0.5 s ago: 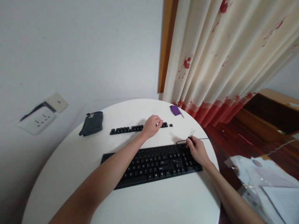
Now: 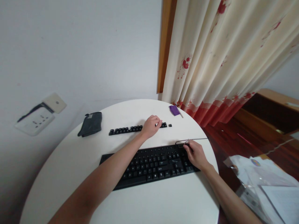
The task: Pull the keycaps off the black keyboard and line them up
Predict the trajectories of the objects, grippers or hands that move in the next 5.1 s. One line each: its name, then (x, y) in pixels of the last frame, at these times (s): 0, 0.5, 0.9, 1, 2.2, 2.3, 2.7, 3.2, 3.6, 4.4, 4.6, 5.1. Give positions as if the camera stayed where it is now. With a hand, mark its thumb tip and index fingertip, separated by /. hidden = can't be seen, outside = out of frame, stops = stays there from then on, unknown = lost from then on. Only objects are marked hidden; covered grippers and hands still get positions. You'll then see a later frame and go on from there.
wire keycap puller with black handle: (187, 144) (189, 138) (192, 136) (190, 134) (182, 129) (183, 128) (181, 130) (178, 132) (178, 124) stops
black keycap: hidden hidden hidden (183, 142) (174, 137) (171, 133) (169, 128) (170, 133) (174, 126) stops
right hand: (185, 145)/(186, 151) (186, 138)/(187, 145) (188, 136)/(189, 143) (187, 133)/(187, 140) (178, 127)/(177, 133) (180, 127)/(178, 130) (177, 130)/(176, 129) (171, 135)/(171, 134) (176, 126)/(175, 126) stops

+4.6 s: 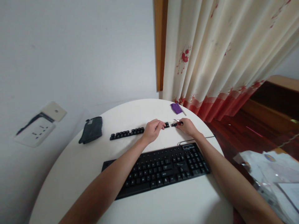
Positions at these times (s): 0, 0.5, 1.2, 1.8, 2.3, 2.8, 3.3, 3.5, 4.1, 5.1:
wire keycap puller with black handle: (180, 123) (180, 123) (201, 122) (203, 143) (208, 143) (190, 123) (179, 132) (182, 131) (181, 132) (182, 122)
black keycap: hidden hidden hidden hidden hidden (176, 129) (170, 135) (171, 134) (171, 132) (179, 124)
left hand: (163, 122)/(166, 128) (163, 122)/(165, 128) (162, 122)/(165, 127) (163, 122)/(165, 128) (162, 123)/(165, 128) (170, 129)/(172, 124) (173, 138)/(174, 132) (174, 138)/(175, 132) (173, 133)/(172, 124) (158, 116)/(161, 120)
right hand: (177, 126)/(177, 126) (177, 126)/(177, 125) (197, 121)/(191, 121) (196, 141)/(195, 145) (201, 140)/(199, 147) (182, 120)/(181, 126) (173, 130)/(171, 134) (176, 129)/(173, 132) (173, 133)/(171, 129) (180, 126)/(180, 125)

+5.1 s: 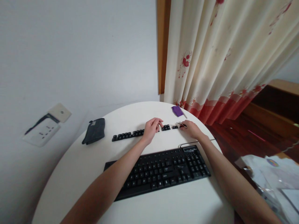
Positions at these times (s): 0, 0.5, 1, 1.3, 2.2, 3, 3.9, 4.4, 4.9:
wire keycap puller with black handle: (183, 125) (185, 126) (183, 126) (185, 125) (211, 144) (213, 141) (180, 135) (187, 132) (182, 135)
black keycap: hidden hidden hidden hidden hidden (197, 145) (172, 138) (172, 134) (173, 135)
left hand: (159, 119)/(163, 123) (159, 118)/(162, 122) (160, 118)/(162, 123) (159, 118)/(162, 123) (159, 119)/(162, 123) (162, 121)/(164, 125) (174, 141)/(174, 138) (173, 137)/(173, 133) (173, 135)/(172, 131)
right hand: (181, 128)/(180, 128) (182, 130)/(184, 130) (181, 128)/(182, 129) (183, 127)/(183, 128) (204, 142)/(202, 147) (208, 136)/(204, 142) (175, 132)/(173, 137) (184, 128)/(180, 132) (174, 137)/(173, 135)

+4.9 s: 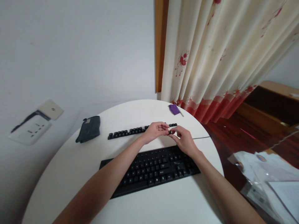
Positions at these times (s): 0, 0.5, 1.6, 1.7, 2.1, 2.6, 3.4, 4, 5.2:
wire keycap puller with black handle: (178, 133) (184, 122) (183, 123) (183, 122) (183, 122) (182, 123) (193, 121) (196, 122) (119, 177)
black keycap: (170, 133) (179, 124) stops
left hand: (170, 133)/(169, 128) (161, 119)/(163, 123) (160, 118)/(163, 123) (160, 118)/(163, 123) (160, 118)/(163, 123) (159, 118)/(162, 123) (136, 121)/(138, 124) (96, 177)/(103, 167) (109, 145)/(116, 143)
right hand: (171, 134)/(170, 132) (181, 126)/(180, 124) (180, 126)/(180, 125) (180, 126)/(180, 125) (180, 126)/(180, 125) (179, 126)/(180, 126) (191, 120)/(187, 119) (197, 119)/(194, 118) (106, 180)/(115, 185)

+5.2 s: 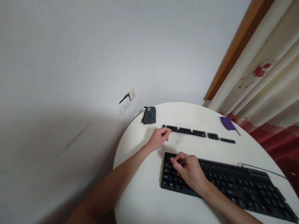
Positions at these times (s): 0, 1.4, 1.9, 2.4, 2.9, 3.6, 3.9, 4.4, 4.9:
wire keycap puller with black handle: (180, 162) (184, 165) (175, 162) (176, 158) (184, 158) (187, 148) stops
black keycap: hidden hidden (169, 156) hidden hidden (178, 145) (179, 142) (164, 133) (163, 132)
left hand: (171, 132)/(173, 132) (171, 133)/(174, 134) (176, 146)/(176, 150) (174, 148)/(177, 150) (177, 144)/(177, 147) (178, 146)/(177, 146) (178, 143)/(176, 143) (164, 134)/(163, 134) (163, 134)/(160, 127)
right hand: (171, 159)/(175, 167) (176, 160)/(179, 167) (167, 160)/(169, 166) (170, 157)/(168, 161) (181, 150)/(182, 156) (187, 142)/(185, 147) (186, 144)/(186, 147) (186, 144)/(185, 149) (185, 144)/(185, 150)

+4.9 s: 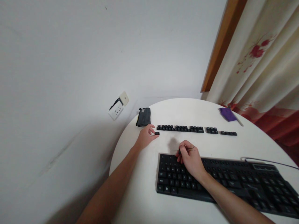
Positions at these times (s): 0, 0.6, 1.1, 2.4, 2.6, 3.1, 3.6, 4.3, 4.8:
wire keycap puller with black handle: (181, 150) (181, 151) (181, 150) (181, 153) (181, 160) (170, 168) (177, 161) (180, 147) (180, 147)
black keycap: hidden hidden hidden hidden hidden hidden (170, 169) (172, 145) (171, 145)
left hand: (158, 136)/(155, 128) (159, 134)/(156, 126) (159, 133)/(156, 126) (154, 126)/(154, 127) (153, 126)/(155, 127) (153, 127)/(155, 127) (154, 127)/(156, 127) (173, 146)/(175, 143) (174, 148)/(173, 144)
right hand: (179, 144)/(179, 151) (179, 144)/(179, 151) (179, 144)/(179, 151) (179, 145)/(179, 154) (174, 154)/(178, 164) (163, 168)/(168, 171) (172, 160)/(175, 167) (180, 144)/(177, 149) (180, 144)/(177, 148)

